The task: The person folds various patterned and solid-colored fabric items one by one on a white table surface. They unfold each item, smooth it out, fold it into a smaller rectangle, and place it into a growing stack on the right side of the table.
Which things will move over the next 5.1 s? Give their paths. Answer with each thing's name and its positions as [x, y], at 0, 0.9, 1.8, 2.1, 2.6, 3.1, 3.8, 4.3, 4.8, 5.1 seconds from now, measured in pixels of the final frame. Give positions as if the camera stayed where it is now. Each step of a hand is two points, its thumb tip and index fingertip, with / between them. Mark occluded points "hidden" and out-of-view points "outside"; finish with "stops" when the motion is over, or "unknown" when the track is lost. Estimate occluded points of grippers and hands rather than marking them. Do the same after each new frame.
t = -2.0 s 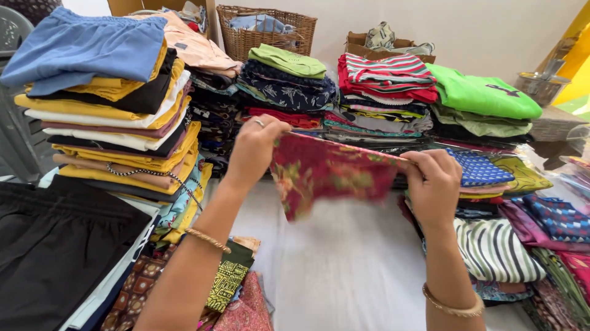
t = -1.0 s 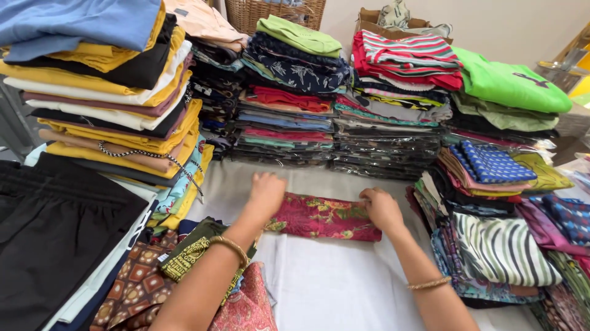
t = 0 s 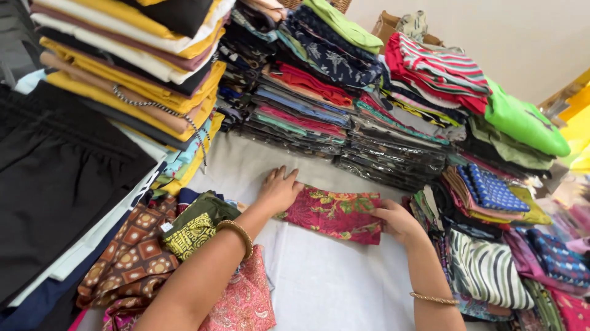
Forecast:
maroon floral cloth: [332, 214] [304, 197] [327, 207] [474, 170] [477, 186] [508, 200] stops
yellow and olive patterned cloth: [195, 228] [195, 228] [195, 228] [195, 228] [195, 228] [195, 228] [293, 217] [380, 217] [440, 205] [298, 215]
left hand: [301, 185]/[295, 169] [286, 173]/[288, 163] [303, 170]/[299, 155] [294, 155]/[296, 146] [289, 147]/[293, 139] [282, 153]/[285, 144] [343, 179]/[346, 173] [366, 171]/[375, 158] [381, 123]/[397, 114] [280, 138]/[276, 142]
right hand: [370, 210]/[369, 207] [306, 167]/[306, 165] [335, 196]/[331, 189] [499, 173]/[504, 164] [494, 192]/[502, 187] [508, 184]/[530, 176] [426, 183]/[424, 165] [459, 188]/[454, 179] [525, 208]/[531, 206] [413, 194]/[408, 180]

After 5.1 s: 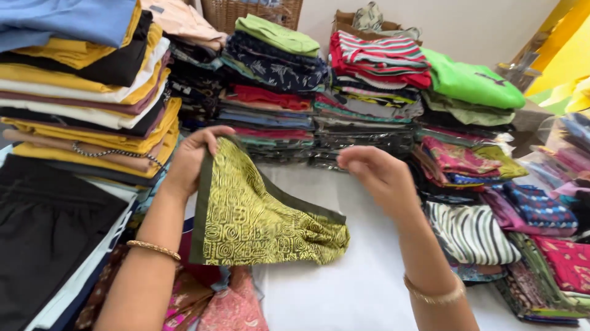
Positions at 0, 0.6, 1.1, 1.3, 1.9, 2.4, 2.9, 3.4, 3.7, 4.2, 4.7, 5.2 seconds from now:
yellow and olive patterned cloth: [258, 216] [264, 213] [294, 218] [296, 216] [291, 215] [303, 225] [311, 210] [304, 204] [290, 210] [295, 211] [250, 211] [251, 209]
golden beige satin cloth: hidden hidden hidden hidden hidden [224, 250] [236, 206] [173, 200] stops
left hand: [223, 149]/[216, 153] [151, 130]/[142, 152] [200, 171]/[213, 166] [221, 179]/[233, 173] [226, 248]/[237, 237] [212, 237]/[215, 237] [228, 197]/[233, 187] [265, 212]/[271, 201] [208, 199]/[199, 187] [210, 194]/[207, 182] [212, 189]/[214, 179] [218, 186]/[214, 177]
right hand: [349, 169]/[342, 157] [383, 215]/[378, 205] [378, 186]/[381, 176] [378, 199]/[376, 186] [403, 238]/[402, 233] [413, 247]/[404, 242] [386, 200]/[382, 195] [330, 206]/[331, 190] [368, 204]/[381, 193] [384, 195]/[389, 193] [270, 177]/[276, 171] [299, 196]/[313, 194]

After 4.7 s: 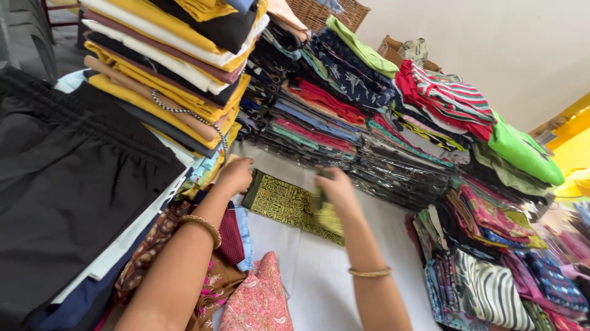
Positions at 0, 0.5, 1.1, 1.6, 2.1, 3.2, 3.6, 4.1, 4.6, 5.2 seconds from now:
yellow and olive patterned cloth: [295, 206] [288, 204] [349, 220] [339, 217] [406, 196] [522, 208] stops
pink paisley cloth: [258, 299] [258, 299] [258, 299] [258, 299] [258, 299] [258, 299] [277, 275] [391, 227] [419, 237] [329, 262]
peach, grey and green pastel cloth: hidden hidden hidden hidden hidden hidden hidden [319, 240] [257, 172] [219, 178]
left hand: [249, 171]/[252, 162] [255, 171]/[251, 160] [274, 184]/[276, 178] [277, 189]/[280, 183] [275, 192]/[278, 187] [269, 191]/[273, 188] [297, 190]/[303, 187] [322, 181]/[326, 182] [273, 179]/[277, 175] [305, 227]/[310, 208]
right hand: [316, 178]/[320, 174] [329, 204]/[341, 205] [382, 207]/[384, 207] [355, 205]/[361, 213] [415, 185]/[419, 180] [373, 218]/[367, 203] [315, 228]/[312, 222] [441, 191]/[440, 188] [448, 187]/[449, 184] [384, 221]/[376, 208]

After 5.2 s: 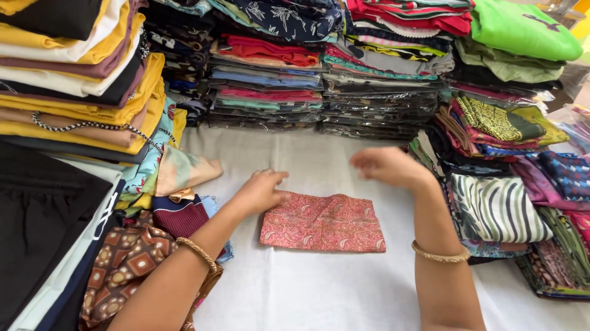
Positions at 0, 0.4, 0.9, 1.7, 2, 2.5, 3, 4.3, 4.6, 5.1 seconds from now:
pink paisley cloth: [323, 222] [304, 200] [304, 190] [283, 187] [318, 167] [497, 112] [499, 118] stops
peach, grey and green pastel cloth: [184, 170] [184, 170] [184, 170] [184, 170] [184, 170] [163, 165] [211, 170] [310, 183] [305, 200] [320, 170]
left hand: [286, 197]/[287, 175] [267, 174]/[263, 165] [260, 180]/[259, 149] [269, 174]/[269, 139] [265, 168]/[262, 138] [212, 172]/[214, 153] [194, 166]/[195, 167] [291, 174]/[297, 170] [294, 168]/[296, 166] [273, 155]/[274, 152]
right hand: [364, 169]/[353, 156] [339, 193]/[339, 185] [334, 164]/[335, 163] [309, 174]/[312, 169] [335, 156]/[336, 153] [526, 109]/[529, 100] [550, 106]/[569, 91] [320, 190]/[315, 164] [321, 186]/[331, 181] [362, 177]/[351, 153]

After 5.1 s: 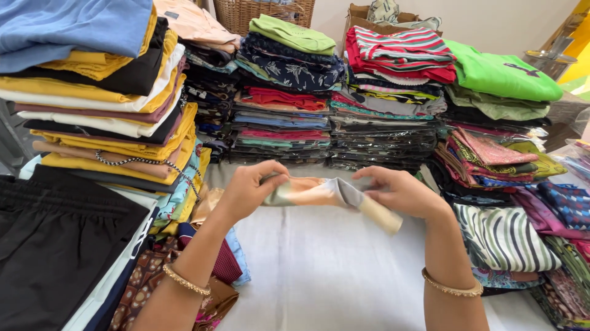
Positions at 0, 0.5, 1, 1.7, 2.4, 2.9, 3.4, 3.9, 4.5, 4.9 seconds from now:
peach, grey and green pastel cloth: [327, 194] [316, 220] [330, 176] [314, 221] [316, 218] [329, 222] [297, 227] [295, 222] [344, 211] [495, 220]
golden beige satin cloth: [207, 203] [207, 203] [207, 203] [207, 203] [207, 203] [207, 203] [207, 203] [207, 203] [207, 203] [218, 197]
left hand: [286, 179]/[287, 178] [285, 173]/[284, 165] [272, 179]/[284, 172] [274, 211]/[279, 200] [287, 213]/[280, 195] [286, 211]/[283, 193] [282, 209]/[282, 189] [287, 214]/[291, 201] [268, 202]/[270, 187] [212, 206]/[211, 196]
right hand: [364, 199]/[354, 178] [368, 188]/[368, 181] [392, 188]/[383, 180] [359, 212]/[361, 209] [347, 212]/[355, 196] [370, 208]/[375, 197] [293, 211]/[294, 197] [305, 224]/[294, 207] [355, 200]/[355, 186] [510, 212]/[517, 199]

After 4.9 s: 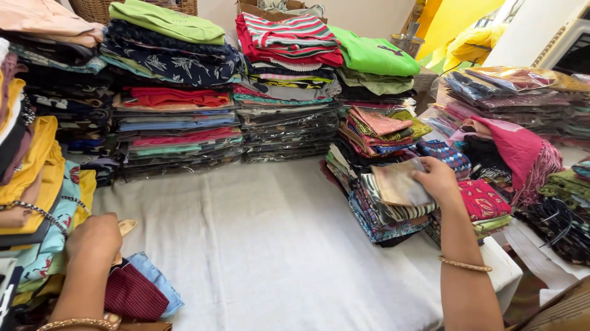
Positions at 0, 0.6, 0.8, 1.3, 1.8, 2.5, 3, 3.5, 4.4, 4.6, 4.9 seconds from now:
peach, grey and green pastel cloth: [402, 182] [411, 190] stops
golden beige satin cloth: [124, 228] [141, 224] [213, 211] [259, 263] [276, 214] [248, 200] [262, 225] [263, 224] [278, 217] [273, 222] [275, 221]
left hand: [118, 240]/[114, 228] [141, 225]/[137, 219] [197, 202]/[197, 196] [242, 204]/[244, 189] [180, 195]/[189, 191] [229, 238]/[229, 221] [218, 257]/[226, 250] [219, 212]/[220, 207] [218, 205]/[228, 190] [229, 212]/[237, 205] [253, 207]/[264, 202]
right hand: [411, 173]/[413, 161] [292, 165]/[286, 150] [253, 198]/[245, 176] [258, 190]/[256, 189] [323, 149]/[318, 156] [288, 225]/[282, 215] [321, 242]/[319, 241] [297, 203]/[296, 198] [321, 182]/[317, 176] [301, 192]/[299, 187] [281, 195]/[281, 187]

